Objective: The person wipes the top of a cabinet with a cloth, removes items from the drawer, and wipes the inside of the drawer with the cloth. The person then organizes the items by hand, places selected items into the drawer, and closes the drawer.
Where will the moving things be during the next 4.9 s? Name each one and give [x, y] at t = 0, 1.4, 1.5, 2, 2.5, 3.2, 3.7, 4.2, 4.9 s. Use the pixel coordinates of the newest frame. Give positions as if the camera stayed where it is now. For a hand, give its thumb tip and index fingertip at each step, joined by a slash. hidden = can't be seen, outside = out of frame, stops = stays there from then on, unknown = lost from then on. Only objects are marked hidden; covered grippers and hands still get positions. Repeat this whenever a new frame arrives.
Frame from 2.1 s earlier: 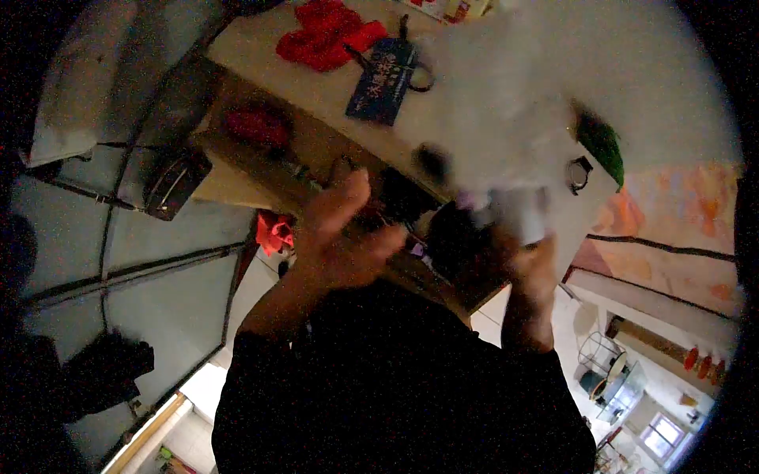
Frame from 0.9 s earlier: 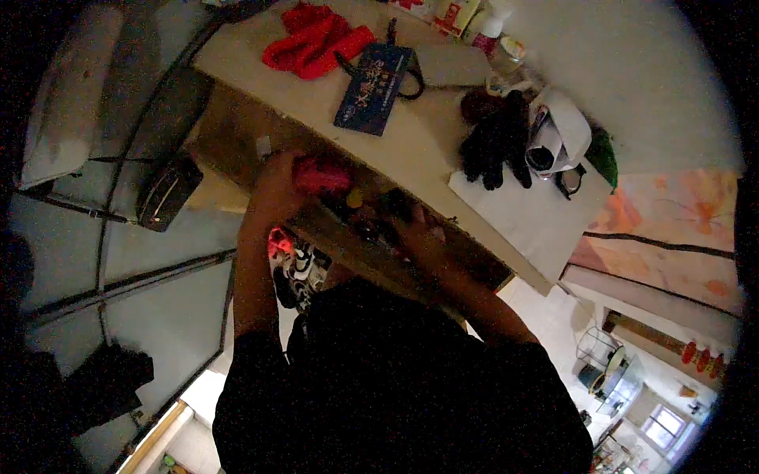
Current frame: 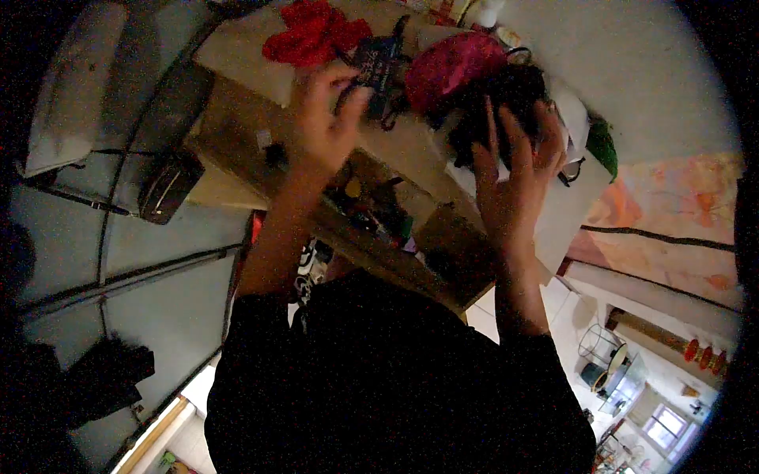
bunch of tubes and pens: [391, 219] [402, 227] [406, 229] [401, 225] [380, 233] [381, 12] [401, 27] [367, 46] [367, 46]
small white packet: [263, 139] [263, 139] [263, 139] [263, 139] [263, 139] [263, 139] [263, 139] [263, 139] [309, 159]
left hand: [370, 98]/[346, 71] [400, 209]/[390, 198] [405, 208]/[403, 201] [388, 205]/[394, 201] [358, 221]/[364, 206] outside [396, 2]/[388, 5] [241, 50]/[233, 50] [288, 136]/[274, 128]
right hand: [486, 140]/[511, 106] [414, 231]/[409, 224] [411, 232]/[407, 222] [398, 246]/[399, 219] [371, 239]/[374, 220] [365, 3]/outside outside outside [417, 226]/[421, 213]

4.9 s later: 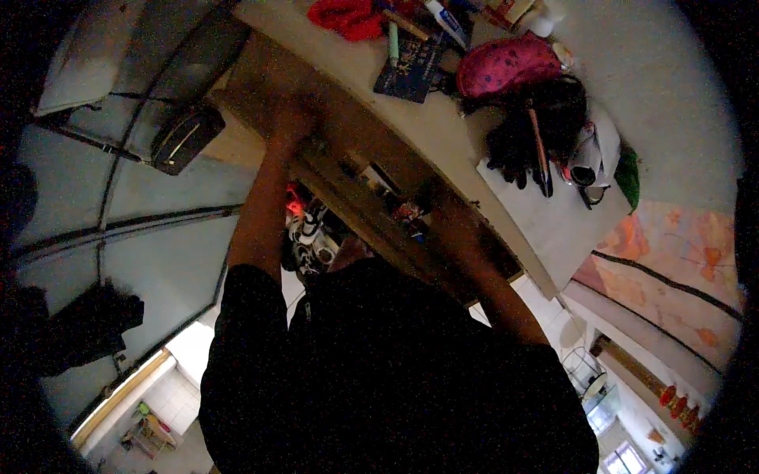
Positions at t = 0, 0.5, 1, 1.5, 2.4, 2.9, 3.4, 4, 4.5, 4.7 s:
bunch of makeup compacts: [403, 206] [403, 206] [408, 210] [407, 207] [423, 214] [435, 209] [453, 234] [570, 216] [556, 207] [556, 207]
small white packet: [336, 130] [366, 151] [354, 164] [354, 164] [354, 164] [354, 164] [354, 164] [354, 164] [354, 164] [357, 169]
left hand: [318, 105]/[304, 94] [383, 194]/[379, 174] [375, 194]/[380, 161] [383, 210]/[383, 178] [422, 209]/[415, 190] [417, 221]/[417, 191] [431, 257]/[425, 214] [547, 216]/[586, 186] [523, 197]/[545, 176] [431, 145]/[428, 131]
right hand: [433, 217]/[439, 205] [426, 219]/[434, 202] [436, 246]/[443, 232] [418, 242]/[428, 220] [400, 237]/[419, 216] [424, 221]/[442, 201] [445, 256]/[471, 217] [553, 236]/[587, 212] [575, 232]/[597, 217] [547, 285]/[554, 273]

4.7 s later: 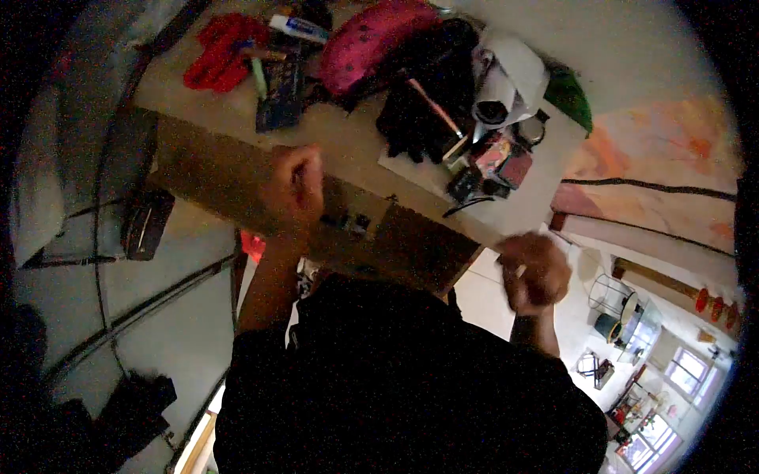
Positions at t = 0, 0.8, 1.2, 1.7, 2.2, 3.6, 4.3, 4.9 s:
small white packet: [295, 196] [323, 206] [338, 214] [347, 216] [357, 217] hidden [568, 125] [568, 95]
blue card and pen: hidden hidden hidden hidden hidden [345, 221] [353, 230] [302, 190]
left hand: [322, 160]/[314, 147] [301, 201]/[297, 191] [328, 223]/[331, 194] [349, 233]/[352, 214] [343, 224]/[350, 205] [335, 221]/[335, 207] [350, 243]/[355, 215] [316, 216]/[310, 184]
right hand: [500, 257]/[501, 243] [368, 240]/[368, 226] [357, 234]/[359, 223] [360, 231]/[356, 219] [367, 226]/[376, 215] [589, 115]/[587, 149] [577, 115]/[577, 122] [584, 96]/[582, 93]

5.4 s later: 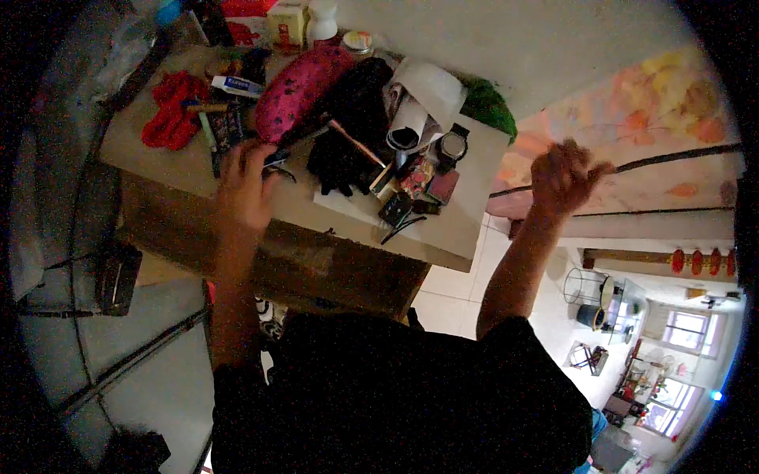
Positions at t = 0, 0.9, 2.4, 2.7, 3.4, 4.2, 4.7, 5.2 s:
green cloth: [489, 107] [559, 127] [243, 188] [176, 173] [162, 173] [165, 240] [280, 221] [324, 250]
blue card and pen: [273, 164] [258, 180] stops
wooden drawer: [273, 254] [273, 254] [251, 211] [236, 204] [250, 202] [241, 224] [246, 230] [247, 232]
left hand: [271, 174]/[268, 146] [243, 203]/[219, 179] [241, 259]/[260, 246] [235, 259]/[259, 246] [258, 265]/[266, 254] [239, 272]/[248, 261] [243, 267]/[254, 257] [234, 262]/[246, 252]
right hand: [574, 146]/[568, 131] [582, 123]/[595, 118] [269, 226]/[259, 208] [192, 180]/[187, 165] [182, 175]/[181, 165] [204, 236]/[189, 228] [300, 223]/[288, 204] [345, 247]/[343, 222]

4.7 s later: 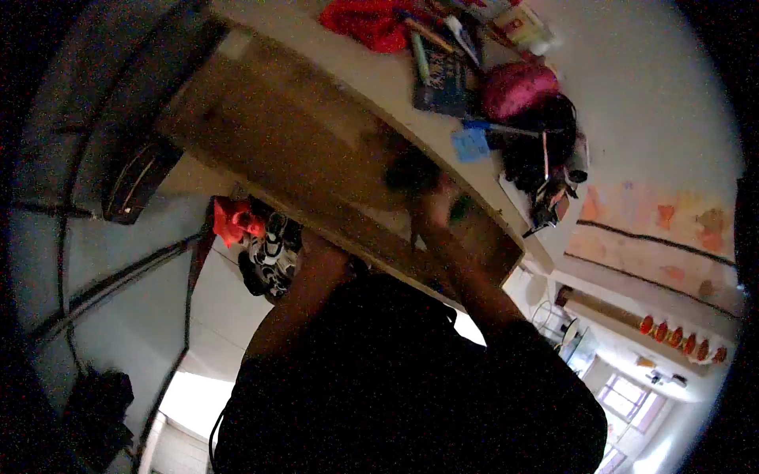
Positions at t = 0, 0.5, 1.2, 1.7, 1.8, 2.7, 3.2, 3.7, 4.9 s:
green cloth: [417, 178] [450, 221] [322, 186] [428, 272] [446, 271] [481, 272] [481, 272] [481, 272] [187, 145]
wooden drawer: [337, 168] [338, 171] [341, 180] [347, 179] [349, 180] [351, 178] [346, 181] [346, 181] [330, 163]
left hand: [317, 206]/[334, 199] [308, 198]/[326, 191] [301, 194]/[320, 189] [302, 196]/[321, 192] [300, 196]/[320, 191] [304, 197]/[324, 192] [299, 194]/[319, 189] [296, 200]/[316, 193] [319, 207]/[341, 199]
right hand: [404, 183]/[403, 161] [439, 221]/[446, 198] [331, 206]/[321, 196] [432, 273]/[429, 260] [451, 263]/[451, 246] [410, 292]/[405, 277] [430, 270]/[429, 257] [474, 244]/[482, 225] [204, 139]/[192, 127]

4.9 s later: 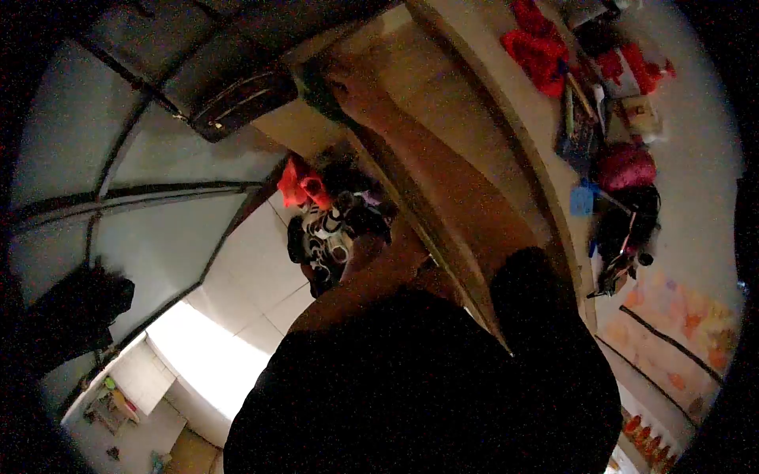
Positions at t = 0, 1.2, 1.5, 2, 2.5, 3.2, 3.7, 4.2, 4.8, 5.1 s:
green cloth: [318, 88] [507, 345] [530, 291] [518, 253] [416, 81] [470, 162] [469, 160] [470, 164] [473, 160] [512, 207]
wooden drawer: [439, 166] [459, 192] [453, 196] [443, 190] [451, 177] [439, 177] [439, 175] [443, 176] [441, 174] [452, 172]
left hand: [415, 203]/[438, 204] [410, 168]/[431, 175] [409, 171]/[430, 177] [406, 177]/[428, 184] [413, 181]/[435, 188] [416, 179]/[435, 186] [416, 183]/[433, 188] [416, 182]/[439, 190] [425, 188]/[441, 197] [430, 184]/[444, 193]
right hand: [333, 90]/[325, 73] [527, 347]/[528, 344] [513, 298]/[541, 295] [489, 228]/[504, 219] [415, 89]/[425, 69] [494, 205]/[497, 181] [491, 203]/[497, 179] [491, 207]/[498, 184] [491, 207]/[499, 184] [493, 228]/[502, 206]

